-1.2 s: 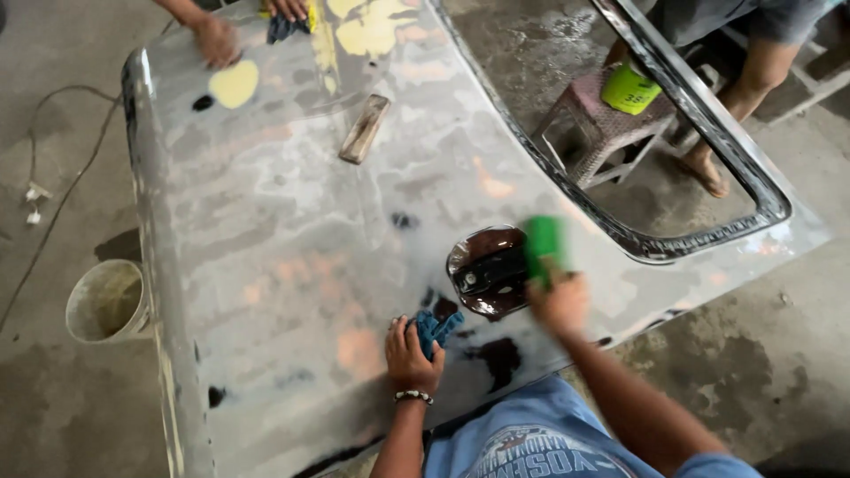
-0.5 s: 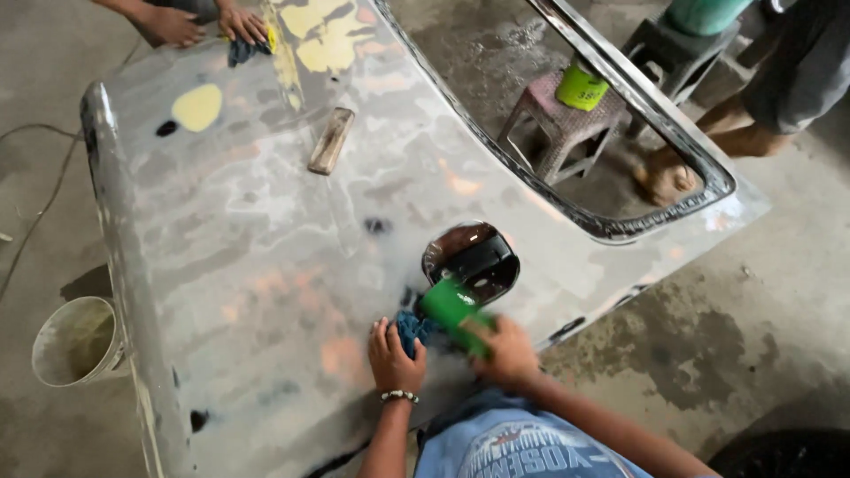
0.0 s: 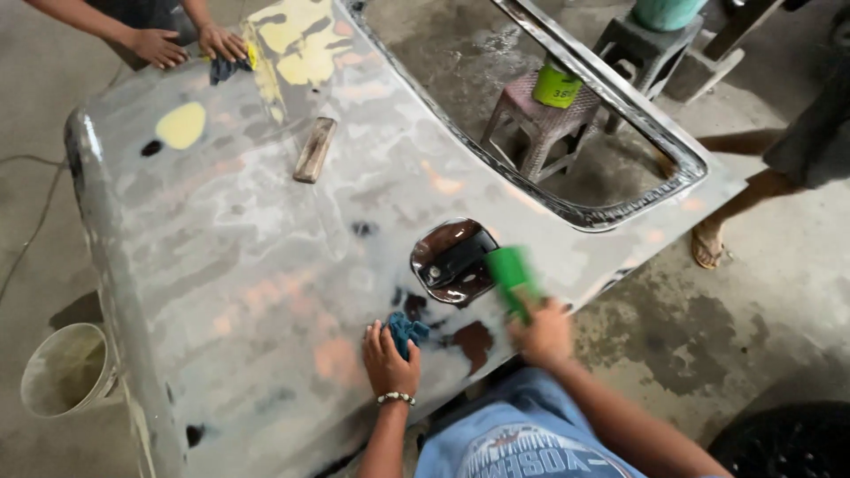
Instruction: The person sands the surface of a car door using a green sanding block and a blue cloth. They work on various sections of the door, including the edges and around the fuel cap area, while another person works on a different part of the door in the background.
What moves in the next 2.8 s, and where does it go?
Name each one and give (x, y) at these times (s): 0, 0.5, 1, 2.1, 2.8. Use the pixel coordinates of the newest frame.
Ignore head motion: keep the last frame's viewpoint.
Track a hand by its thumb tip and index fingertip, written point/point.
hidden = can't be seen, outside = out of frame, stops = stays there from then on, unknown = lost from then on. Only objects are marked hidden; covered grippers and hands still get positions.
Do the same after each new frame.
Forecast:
green sanding block: (514, 280) (559, 267) (569, 261) (446, 317) (481, 311)
blue cloth: (405, 332) (418, 334) (431, 345) (382, 380) (346, 382)
left hand: (408, 337)/(385, 321) (422, 347)/(398, 329) (442, 365)/(409, 341) (380, 394)/(365, 356) (350, 394)/(327, 363)
right hand: (514, 321)/(516, 288) (547, 303)/(558, 273) (556, 292)/(569, 263) (451, 356)/(452, 326) (461, 341)/(481, 316)

